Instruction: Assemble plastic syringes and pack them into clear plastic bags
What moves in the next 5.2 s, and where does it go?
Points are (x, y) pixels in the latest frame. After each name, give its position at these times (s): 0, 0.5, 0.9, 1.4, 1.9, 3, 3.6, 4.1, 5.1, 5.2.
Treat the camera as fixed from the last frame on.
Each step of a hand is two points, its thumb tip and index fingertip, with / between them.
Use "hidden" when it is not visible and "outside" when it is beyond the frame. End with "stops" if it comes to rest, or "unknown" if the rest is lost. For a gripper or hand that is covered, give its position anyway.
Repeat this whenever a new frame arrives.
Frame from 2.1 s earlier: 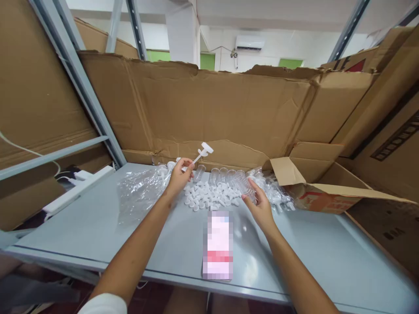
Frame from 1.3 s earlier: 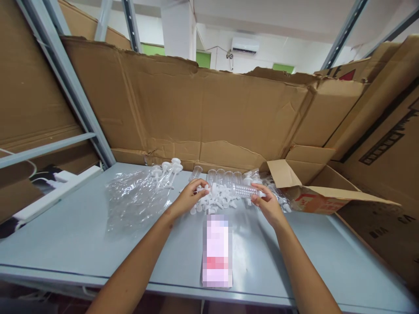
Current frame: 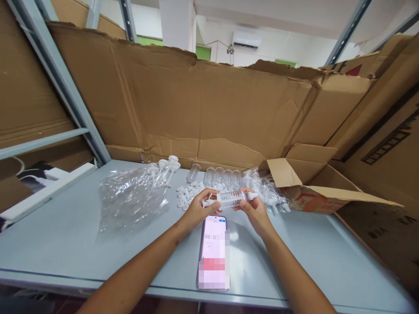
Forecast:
clear syringe barrel: (234, 199) (234, 200) (233, 200) (235, 202) (230, 191) (214, 176) (219, 192) (241, 174) (225, 187) (225, 187)
white syringe plunger: (212, 201) (213, 205) (216, 207) (213, 204) (213, 198) (219, 202) (229, 210) (252, 192) (241, 197) (241, 196)
left hand: (220, 203)/(219, 196) (220, 210)/(220, 197) (223, 213)/(223, 199) (223, 208)/(220, 200) (218, 197)/(218, 191) (221, 202)/(216, 202) (221, 210)/(222, 214) (182, 201)/(185, 191) (117, 229)/(118, 218) unknown
right hand: (241, 201)/(241, 191) (241, 203)/(241, 190) (243, 197)/(241, 193) (240, 205)/(238, 194) (236, 206)/(233, 196) (225, 210)/(219, 208) (236, 201)/(230, 203) (257, 190)/(256, 191) (245, 195)/(242, 190) (244, 196)/(241, 191)

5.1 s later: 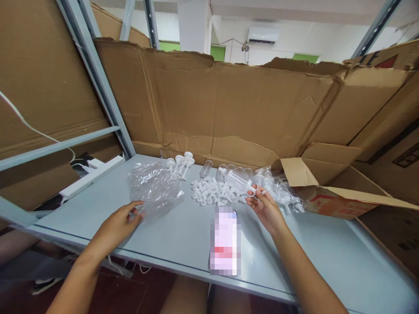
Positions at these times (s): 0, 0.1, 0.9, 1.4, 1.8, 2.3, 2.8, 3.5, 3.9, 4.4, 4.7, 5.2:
clear syringe barrel: (238, 182) (237, 182) (209, 206) (209, 201) (207, 204) (214, 195) (217, 193) (221, 192) (224, 191) (223, 191) (223, 192) (227, 190)
white syringe plunger: (253, 192) (252, 191) (237, 213) (234, 217) (230, 216) (239, 205) (241, 202) (243, 201) (244, 199) (243, 200) (244, 201) (251, 199)
clear plastic bag: (160, 194) (161, 193) (165, 184) (183, 167) (166, 164) (171, 192) (173, 191) (176, 193) (177, 190) (179, 192) (178, 193) (181, 196)
right hand: (257, 191)/(254, 186) (256, 191)/(253, 186) (239, 217)/(235, 211) (236, 222)/(228, 213) (235, 225)/(224, 216) (239, 211)/(236, 203) (243, 202)/(240, 198) (247, 199)/(243, 197) (250, 198)/(246, 196) (249, 199)/(244, 197) (249, 200)/(244, 197) (252, 200)/(246, 194)

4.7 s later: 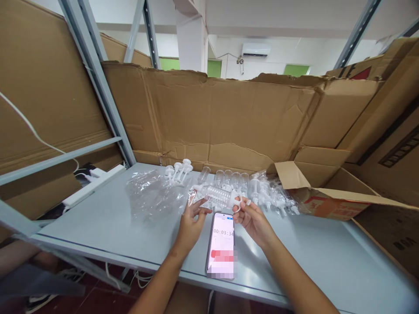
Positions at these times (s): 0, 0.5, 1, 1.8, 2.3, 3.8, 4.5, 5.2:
clear syringe barrel: (218, 195) (221, 194) (215, 200) (214, 207) (216, 202) (209, 205) (208, 210) (206, 202)
white syringe plunger: (238, 203) (243, 202) (240, 205) (243, 207) (243, 207) (237, 210) (236, 213) (232, 209)
clear plastic bag: (175, 199) (178, 201) (177, 203) (181, 198) (184, 195) (194, 188) (201, 201) (200, 196)
left hand: (205, 209)/(195, 191) (210, 216)/(198, 192) (207, 217)/(196, 192) (191, 203)/(197, 186) (206, 207)/(206, 189) (221, 219)/(214, 192) (196, 205)/(201, 190) (193, 201)/(196, 187)
right hand: (242, 202)/(238, 200) (244, 202)/(240, 197) (242, 207)/(236, 203) (242, 209)/(237, 203) (242, 210)/(237, 203) (234, 213)/(228, 205) (235, 214)/(230, 199) (241, 211)/(235, 197)

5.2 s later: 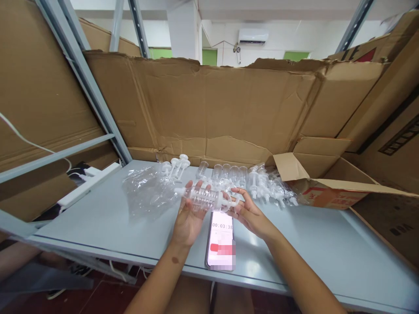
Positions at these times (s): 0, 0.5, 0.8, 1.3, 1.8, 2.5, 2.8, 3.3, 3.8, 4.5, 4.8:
clear syringe barrel: (203, 197) (200, 200) (201, 199) (202, 202) (210, 205) (191, 197) (196, 197) (194, 200) (193, 194) (223, 203) (233, 204)
white syringe plunger: (229, 203) (225, 202) (226, 202) (227, 207) (236, 211) (212, 201) (220, 203) (218, 208) (198, 188) (242, 195) (250, 192)
clear plastic bag: (196, 192) (198, 192) (200, 192) (201, 196) (209, 201) (197, 194) (200, 195) (200, 197) (204, 190) (234, 191) (243, 187)
left hand: (189, 197)/(192, 183) (195, 200)/(197, 184) (193, 199)/(195, 184) (196, 205)/(198, 188) (210, 208)/(205, 194) (183, 193)/(185, 184) (189, 197)/(188, 184) (205, 204)/(205, 188) (186, 184)/(196, 179) (229, 212)/(225, 192) (205, 204)/(213, 189)
right hand: (239, 205)/(232, 191) (235, 205)/(231, 190) (238, 203)/(235, 188) (236, 201)/(231, 195) (239, 198)/(235, 200) (245, 195)/(238, 189) (235, 202)/(232, 200) (230, 211)/(229, 214) (252, 187)/(247, 190) (243, 196)/(241, 192) (253, 189)/(250, 184)

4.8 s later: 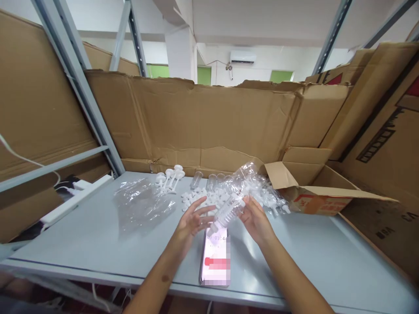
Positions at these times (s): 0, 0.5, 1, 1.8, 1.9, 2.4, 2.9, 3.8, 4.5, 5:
clear syringe barrel: (227, 214) (228, 206) (243, 203) (250, 207) (250, 207) (252, 201) (252, 202) (250, 204) (251, 210) (250, 196)
white syringe plunger: (242, 201) (235, 184) (230, 195) (234, 205) (233, 205) (238, 198) (238, 198) (236, 200) (233, 206) (242, 184)
clear plastic bag: (236, 196) (232, 186) (232, 189) (236, 202) (235, 202) (238, 195) (237, 195) (236, 197) (234, 204) (239, 183)
small white syringe tip: hidden hidden hidden hidden hidden hidden hidden (193, 205) (208, 196) hidden
left hand: (198, 214)/(207, 199) (223, 223)/(221, 211) (201, 200)/(198, 183) (203, 193)/(213, 198) (201, 191)/(212, 196) (213, 214)/(216, 201) (212, 211)/(212, 204) (197, 206)/(198, 206) (207, 195)/(213, 196) (209, 204)/(212, 204)
right hand: (245, 197)/(242, 193) (236, 208)/(231, 197) (238, 211)/(236, 197) (248, 217)/(242, 201) (249, 216)/(242, 200) (253, 207)/(247, 192) (251, 208)/(246, 194) (250, 209)/(245, 195) (248, 216)/(241, 200) (252, 208)/(248, 193)

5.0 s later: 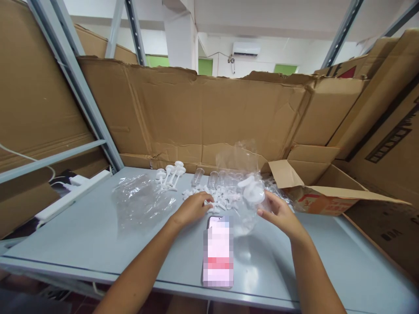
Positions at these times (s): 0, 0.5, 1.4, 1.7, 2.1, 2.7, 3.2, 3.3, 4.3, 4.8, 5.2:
clear syringe barrel: (255, 196) (258, 194) (253, 208) (252, 213) (255, 190) (256, 190) (253, 190) (253, 190) (252, 191) (252, 192) (252, 208)
white syringe plunger: (247, 183) (252, 175) (240, 198) (236, 205) (246, 179) (247, 177) (245, 178) (245, 178) (244, 181) (243, 181) (236, 200)
clear plastic bag: (244, 181) (249, 182) (241, 204) (238, 211) (244, 181) (245, 182) (242, 182) (242, 182) (241, 182) (241, 183) (235, 204)
small white syringe tip: hidden (218, 211) (202, 188) (205, 193) hidden hidden hidden hidden hidden hidden hidden
small white syringe tip: hidden hidden hidden hidden hidden hidden hidden hidden hidden (214, 191) (202, 181)
left hand: (211, 203)/(214, 202) (215, 212)/(222, 210) (202, 190)/(207, 184) (205, 198)/(213, 189) (193, 194)/(194, 190) (194, 208)/(193, 202) (203, 207)/(201, 203) (205, 207)/(203, 202) (219, 207)/(222, 210) (211, 197)/(217, 198) (199, 189)/(204, 186)
right hand: (257, 208)/(253, 192) (257, 196)/(252, 192) unknown

